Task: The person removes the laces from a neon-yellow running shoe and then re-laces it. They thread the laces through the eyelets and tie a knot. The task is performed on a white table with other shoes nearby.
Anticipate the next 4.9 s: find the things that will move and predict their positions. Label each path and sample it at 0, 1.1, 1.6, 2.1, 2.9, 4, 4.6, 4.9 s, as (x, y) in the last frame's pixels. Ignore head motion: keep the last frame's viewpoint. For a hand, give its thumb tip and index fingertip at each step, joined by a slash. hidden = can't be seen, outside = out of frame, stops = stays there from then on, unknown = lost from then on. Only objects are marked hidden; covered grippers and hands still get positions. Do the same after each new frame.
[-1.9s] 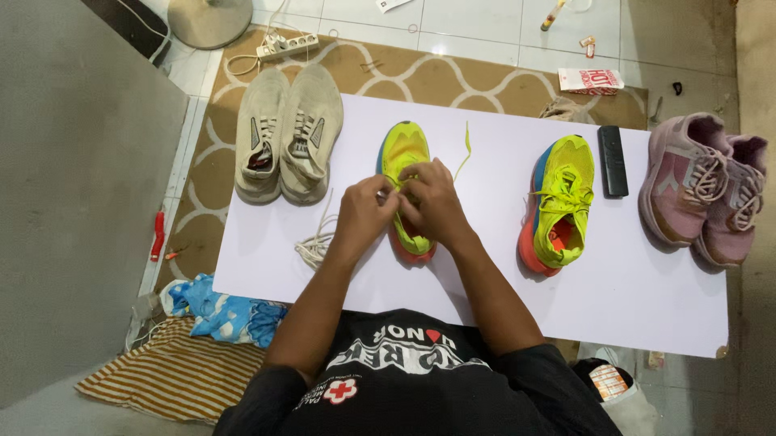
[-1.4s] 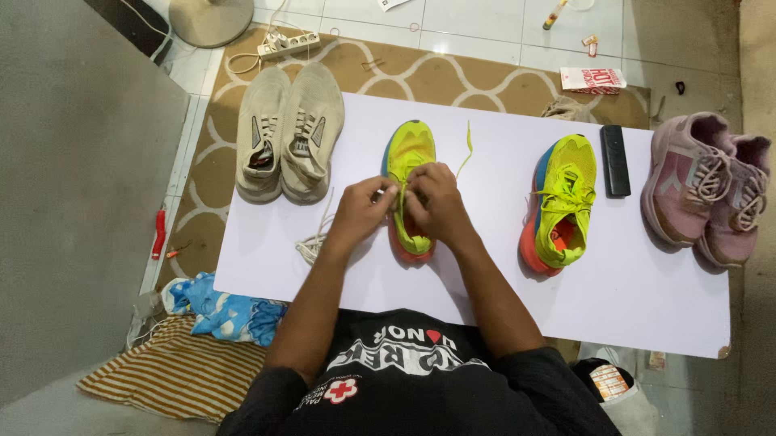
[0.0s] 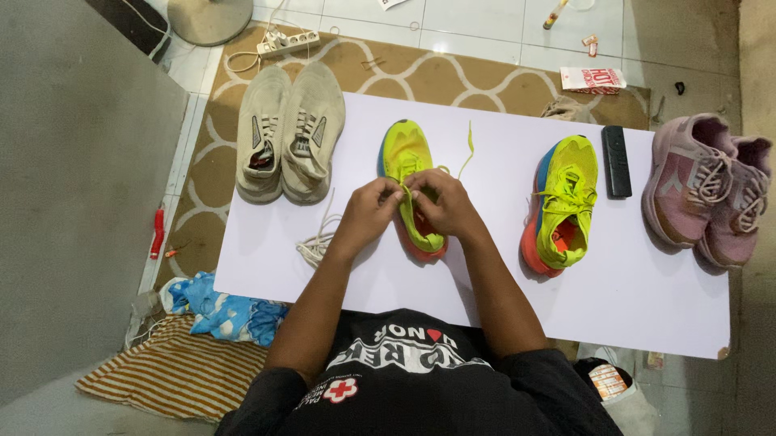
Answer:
neon-yellow shoelace: (406, 185) (414, 185) (414, 186) (424, 191) (407, 183) (403, 181) (401, 191) (408, 192)
left hand: (401, 194)/(400, 192) (404, 199)/(418, 186) (405, 200)/(406, 189) (395, 192)/(397, 183) (391, 169)/(388, 167) (398, 179)/(397, 175) (378, 174)/(390, 156) (400, 211)/(399, 195)
right hand: (413, 194)/(414, 190) (421, 194)/(414, 190) (422, 186)/(420, 187) (487, 150)/(484, 149) (419, 194)/(414, 185) (414, 187)/(411, 186) (419, 197)/(407, 187) (419, 199)/(417, 192)

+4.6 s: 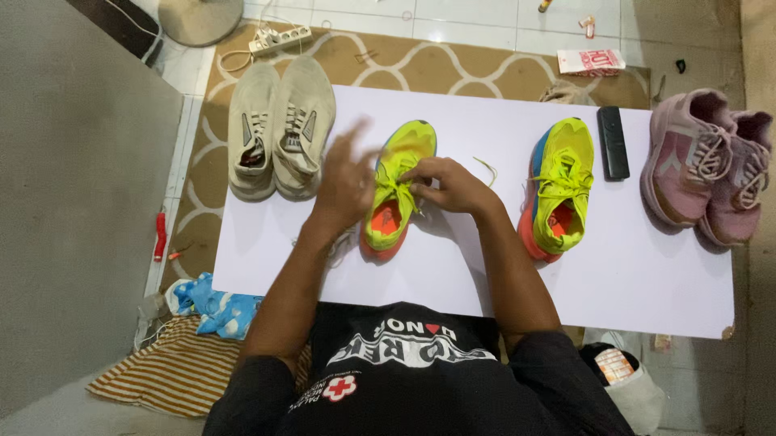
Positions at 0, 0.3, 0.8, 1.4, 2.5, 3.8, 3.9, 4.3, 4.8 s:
left hand: (370, 168)/(381, 149) (395, 205)/(394, 189) (351, 163)/(349, 156) (393, 197)/(389, 191) (399, 198)/(399, 195) (388, 186)/(385, 183) (373, 177)/(372, 174) (388, 209)/(374, 185) (376, 192)/(370, 188)
right hand: (414, 190)/(402, 180) (415, 192)/(412, 185) (416, 192)/(416, 189) (413, 192)/(414, 188) (415, 198)/(420, 196) (414, 204)/(414, 197) (417, 204)/(416, 198) (403, 197)/(418, 194) (386, 192)/(392, 191)

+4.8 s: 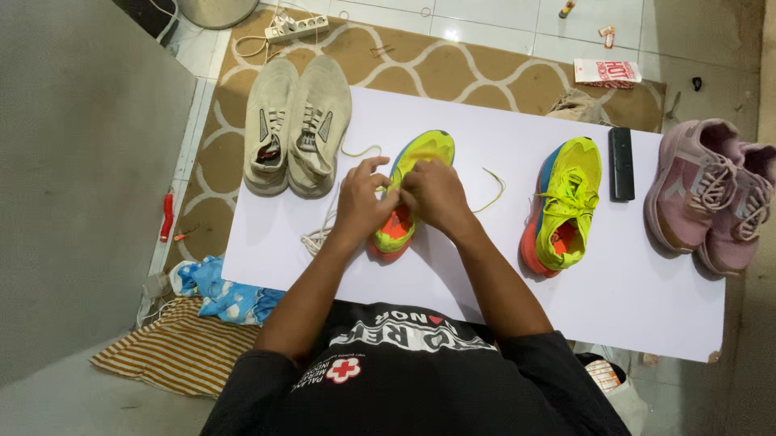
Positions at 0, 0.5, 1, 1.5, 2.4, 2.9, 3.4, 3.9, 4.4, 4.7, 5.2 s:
neon-yellow shoelace: (401, 189) (410, 179) (403, 182) (419, 176) (411, 178) (402, 178) (406, 177) (395, 176) (397, 176) (412, 178) (412, 178)
left hand: (395, 192)/(388, 188) (389, 185)/(383, 185) (396, 188)/(390, 183) (393, 182)/(387, 179) (387, 179)/(384, 179) (390, 180)/(385, 181) (386, 177)/(383, 177) (391, 178)/(388, 176) (389, 177)/(385, 176) (392, 179)/(397, 165) (404, 179)/(402, 172)
right hand: (404, 193)/(410, 192) (439, 178)/(434, 163) (403, 190)/(406, 183) (468, 167)/(470, 168) (435, 185)/(439, 182) (405, 186)/(411, 177) (421, 188)/(423, 184) (396, 182)/(400, 179) (410, 186)/(412, 181) (434, 164)/(438, 159) (410, 185)/(417, 180)

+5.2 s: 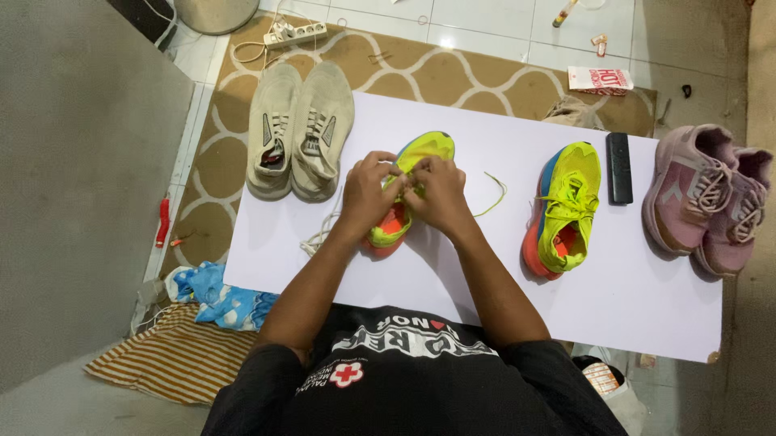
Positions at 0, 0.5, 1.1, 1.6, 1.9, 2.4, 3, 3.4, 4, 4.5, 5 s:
left hand: (400, 182)/(398, 176) (404, 184)/(400, 174) (402, 182)/(405, 175) (417, 183)/(414, 177) (369, 144)/(367, 142) (328, 158)/(334, 139) (410, 191)/(413, 180) (407, 188)/(404, 185) (401, 196)/(413, 186) (380, 152)/(379, 151) (404, 197)/(409, 183)
right hand: (405, 189)/(411, 184) (413, 182)/(417, 179) (416, 200)/(417, 190) (429, 179)/(430, 161) (457, 170)/(457, 164) (436, 183)/(434, 173) (424, 190)/(426, 185) stops

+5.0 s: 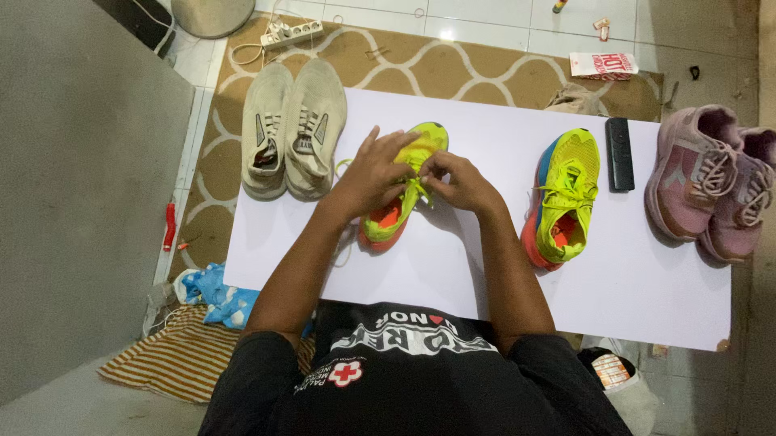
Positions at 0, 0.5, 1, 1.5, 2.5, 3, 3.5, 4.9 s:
neon-yellow shoelace: (413, 178) (404, 173) (397, 171) (414, 174) (399, 168) (398, 168) (400, 167) (408, 173)
left hand: (403, 191)/(408, 177) (391, 158)/(385, 156) (359, 141)/(355, 132) (408, 188)/(410, 172) (362, 125)/(356, 122) (393, 190)/(389, 178) (389, 184)/(387, 179) (405, 188)/(403, 183)
right hand: (423, 182)/(424, 175) (424, 181)/(426, 177) (426, 181)/(427, 175) (425, 182)/(426, 175) (429, 182)/(430, 178) (408, 172)/(417, 162) (420, 158)/(408, 152) (421, 180)/(423, 174)

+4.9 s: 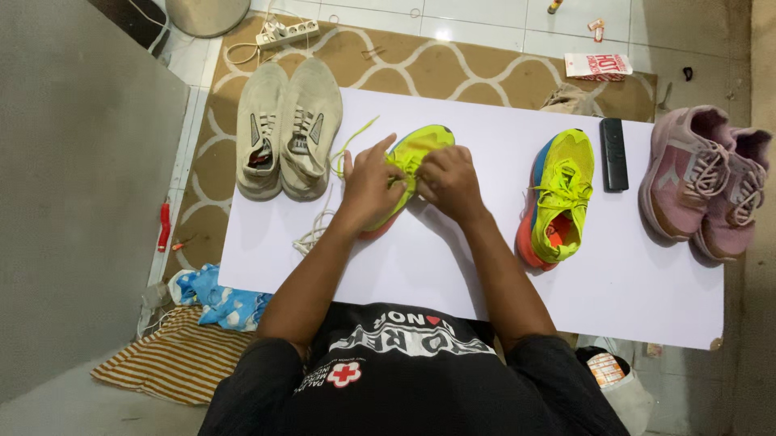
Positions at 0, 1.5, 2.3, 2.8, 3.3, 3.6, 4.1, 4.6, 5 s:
neon-yellow shoelace: (409, 173) (414, 175) (414, 174) (422, 175) (421, 174) (427, 176) (415, 172) (416, 171) (421, 172)
left hand: (405, 188)/(404, 183) (414, 183)/(399, 147) (410, 182)/(406, 187) (407, 179)/(404, 182) stops
right hand: (422, 180)/(424, 174) (420, 185)/(426, 180) (421, 184)/(425, 179) (468, 176)/(472, 164) (445, 183)/(449, 181) (486, 171)/(491, 168) (420, 185)/(425, 181) (420, 187)/(427, 177) (433, 184)/(433, 179)

